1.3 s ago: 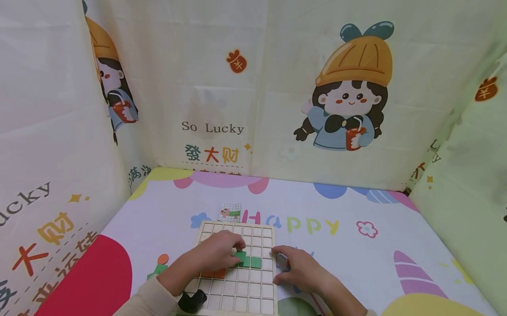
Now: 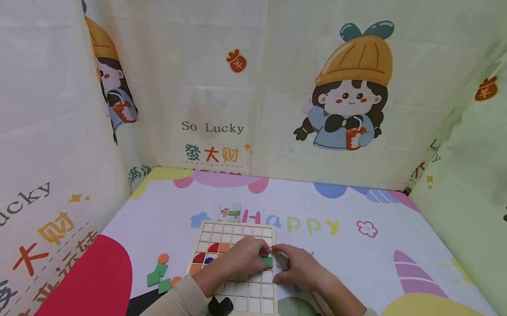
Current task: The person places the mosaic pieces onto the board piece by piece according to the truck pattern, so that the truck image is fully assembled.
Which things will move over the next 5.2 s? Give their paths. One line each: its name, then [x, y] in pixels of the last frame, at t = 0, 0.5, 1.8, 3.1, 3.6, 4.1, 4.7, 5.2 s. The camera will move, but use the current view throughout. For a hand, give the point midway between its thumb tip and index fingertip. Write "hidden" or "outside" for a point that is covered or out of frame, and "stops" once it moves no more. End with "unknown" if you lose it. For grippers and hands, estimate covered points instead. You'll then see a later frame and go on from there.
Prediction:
left hand: [270, 265] [270, 265] [267, 267] [191, 257] [163, 265] [155, 276] [151, 281] [155, 281]

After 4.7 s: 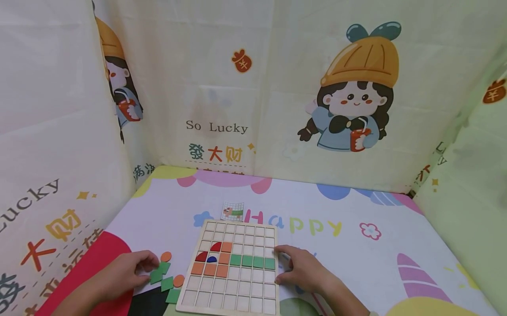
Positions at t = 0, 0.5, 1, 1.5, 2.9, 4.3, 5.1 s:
green square tile: [156, 276] [159, 275] [160, 277] [161, 276] [166, 267] [213, 257] [248, 262]
left hand: [153, 279] [157, 279] [158, 280] [159, 281] [163, 275] [210, 263] [246, 266]

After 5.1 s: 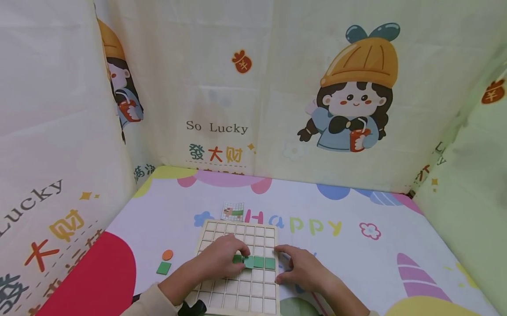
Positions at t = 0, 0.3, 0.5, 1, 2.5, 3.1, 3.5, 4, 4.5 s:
green square tile: [249, 262] [258, 267] [263, 270] [267, 273] stops
left hand: [246, 266] [257, 272] [262, 276] [265, 277] [267, 277] [247, 261] [228, 257] [208, 258] [191, 258]

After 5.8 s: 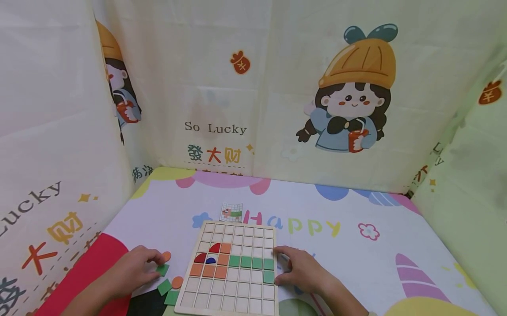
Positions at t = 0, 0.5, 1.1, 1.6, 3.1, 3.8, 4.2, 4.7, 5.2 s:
green square tile: [163, 269] [162, 270] [162, 268] [162, 268] [190, 264] [218, 264] [233, 267] [245, 273] [253, 275]
left hand: [161, 276] [159, 275] [157, 273] [157, 274] [184, 271] [215, 269] [228, 271] [244, 278] [251, 279]

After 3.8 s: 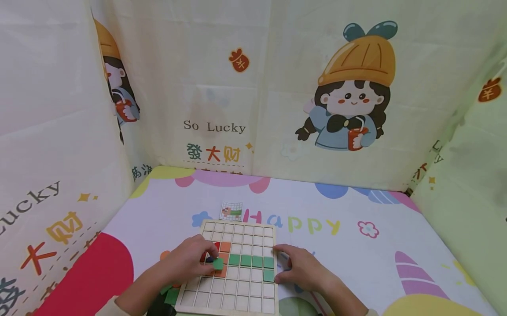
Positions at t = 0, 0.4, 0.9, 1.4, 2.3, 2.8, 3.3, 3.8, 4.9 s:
green square tile: [218, 263] [233, 266] [245, 271] [253, 274] [258, 274] stops
left hand: [215, 268] [228, 270] [244, 277] [251, 278] [255, 278] [257, 277] [258, 279] [246, 271] [196, 267]

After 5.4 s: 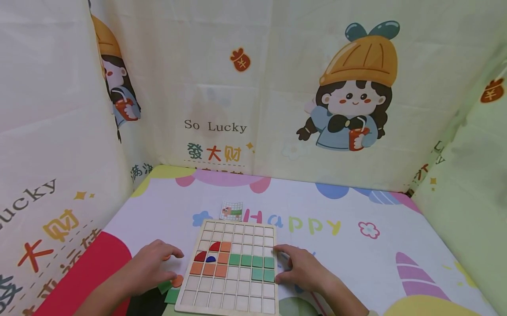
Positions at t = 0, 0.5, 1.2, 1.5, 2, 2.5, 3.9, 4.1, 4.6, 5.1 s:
green square tile: [165, 286] [166, 284] [166, 283] [168, 280] [174, 271] [175, 269] [177, 270] [178, 271] [197, 269] [217, 265]
orange round piece: [177, 281] [177, 281] [177, 280] [179, 275] [183, 264] [184, 261] [185, 258] [185, 258] [185, 258] hidden
left hand: [178, 273] [166, 284] [164, 290] [166, 285] [173, 279] [173, 276] [173, 278] [173, 279] [193, 277] [214, 270]

